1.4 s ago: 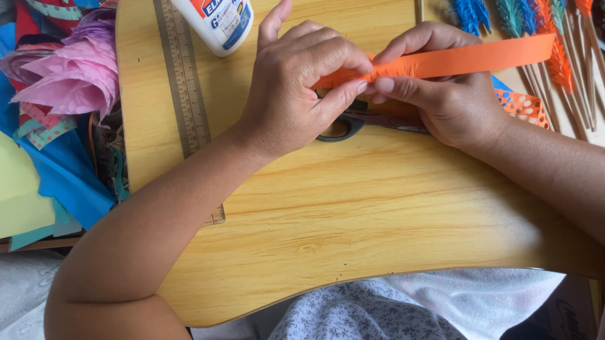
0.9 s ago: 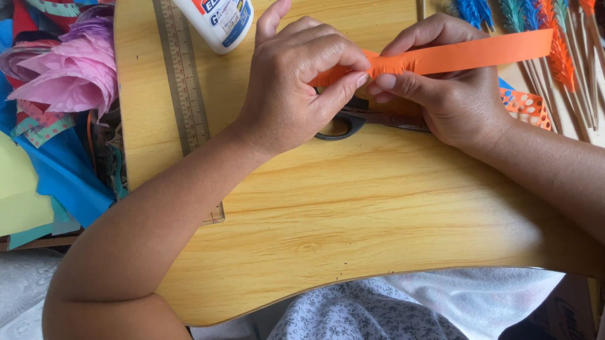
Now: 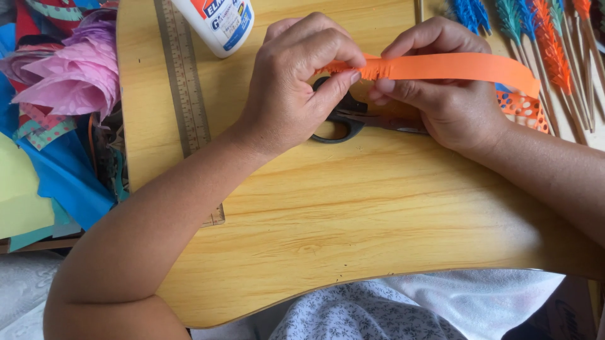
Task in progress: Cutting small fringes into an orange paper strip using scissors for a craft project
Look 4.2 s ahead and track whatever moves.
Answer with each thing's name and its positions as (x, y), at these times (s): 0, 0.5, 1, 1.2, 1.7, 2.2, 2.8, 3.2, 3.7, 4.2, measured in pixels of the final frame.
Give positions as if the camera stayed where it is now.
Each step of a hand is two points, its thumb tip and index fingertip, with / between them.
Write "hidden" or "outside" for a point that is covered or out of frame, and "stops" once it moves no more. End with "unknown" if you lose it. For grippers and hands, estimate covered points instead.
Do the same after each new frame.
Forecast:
fringed orange paper strip: (406, 67) (405, 71) (405, 73) (403, 73) (404, 50) (411, 62) (441, 45) (429, 47) (454, 22) (492, 2)
black-handled scissors: (367, 119) (367, 119) (367, 119) (367, 119) (367, 119) (367, 119) (374, 117) (370, 116) (367, 121) (366, 90)
left hand: (359, 68)/(357, 67) (373, 83)/(377, 63) (377, 83)/(369, 86) (373, 75)/(366, 76) (364, 68)/(366, 60) (330, 44)/(357, 41) (329, 109)/(335, 122) (324, 105)/(331, 119) (316, 130)/(331, 120) (337, 120)/(326, 113)
right hand: (377, 83)/(395, 58) (373, 93)/(393, 64) (377, 85)/(386, 78) (375, 89)/(388, 63) (414, 63)/(401, 41) (399, 50)/(398, 57) (411, 28)/(414, 36) (399, 41)/(411, 30) (420, 17)/(434, 6) outside

